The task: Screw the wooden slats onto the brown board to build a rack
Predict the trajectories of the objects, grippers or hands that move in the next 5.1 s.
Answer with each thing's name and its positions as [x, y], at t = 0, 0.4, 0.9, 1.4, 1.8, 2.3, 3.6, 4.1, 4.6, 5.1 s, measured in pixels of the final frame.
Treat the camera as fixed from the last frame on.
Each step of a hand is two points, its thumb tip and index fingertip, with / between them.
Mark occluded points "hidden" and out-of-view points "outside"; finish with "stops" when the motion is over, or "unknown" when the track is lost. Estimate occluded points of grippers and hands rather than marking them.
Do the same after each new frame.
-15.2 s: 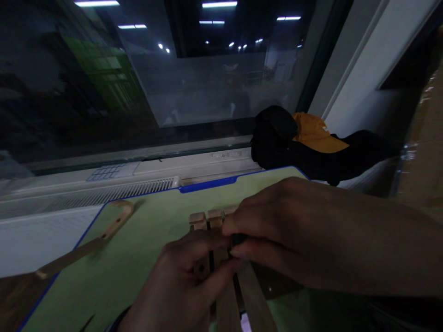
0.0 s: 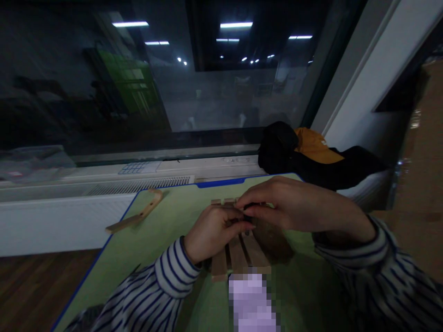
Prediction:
right hand: [249, 214]/[235, 215] [247, 210]/[234, 210] [243, 213]/[230, 212] [248, 210]/[229, 204] [246, 213]/[228, 208] [250, 213]/[243, 216] [253, 214]/[248, 217] [247, 216]/[233, 210] [251, 217]/[241, 216] [253, 217]/[243, 216]

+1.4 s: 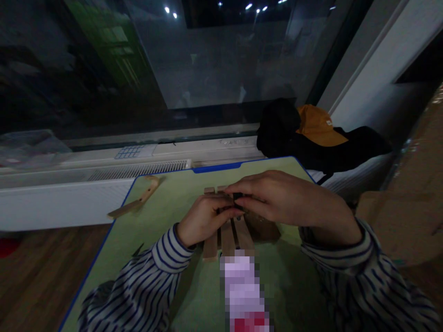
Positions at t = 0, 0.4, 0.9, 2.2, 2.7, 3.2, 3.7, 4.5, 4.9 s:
right hand: [237, 203]/[220, 196] [235, 206]/[218, 200] [240, 205]/[233, 208] [243, 206]/[239, 208] [236, 209]/[223, 202] [241, 209]/[231, 207] [243, 209]/[234, 207] [241, 208]/[238, 208] [240, 210]/[230, 206]

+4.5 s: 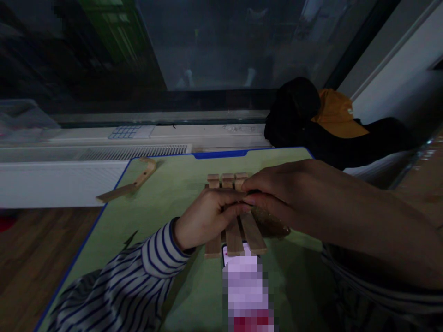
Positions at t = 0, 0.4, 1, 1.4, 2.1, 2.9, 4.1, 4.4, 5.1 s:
left hand: [249, 207]/[258, 204] [249, 208]/[253, 211] [249, 207]/[247, 202] [245, 206]/[247, 208] [246, 206]/[246, 205] [244, 207]/[247, 206] [245, 208]/[245, 205] [243, 206]/[241, 206] [239, 206]/[245, 216]
right hand: [254, 200]/[249, 200] [254, 203]/[241, 197] [261, 204]/[245, 206] [255, 202]/[242, 202] [251, 203]/[242, 201] [253, 205]/[232, 195] [245, 206]/[235, 197] [248, 207]/[239, 200] [246, 205]/[240, 198]

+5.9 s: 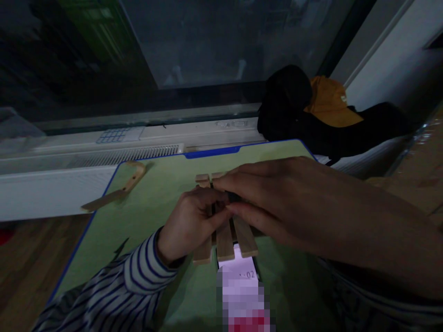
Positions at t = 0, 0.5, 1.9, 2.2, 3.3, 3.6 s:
left hand: [232, 208]/[231, 207] [234, 207]/[239, 206] [242, 252]/[244, 247] [249, 262]/[260, 251] [250, 260]/[257, 256] [251, 262]/[257, 256]
right hand: [235, 212]/[227, 202] [233, 207]/[225, 203] [235, 207]/[226, 208] [239, 205]/[223, 204] [231, 207]/[221, 210] [237, 213]/[232, 220]

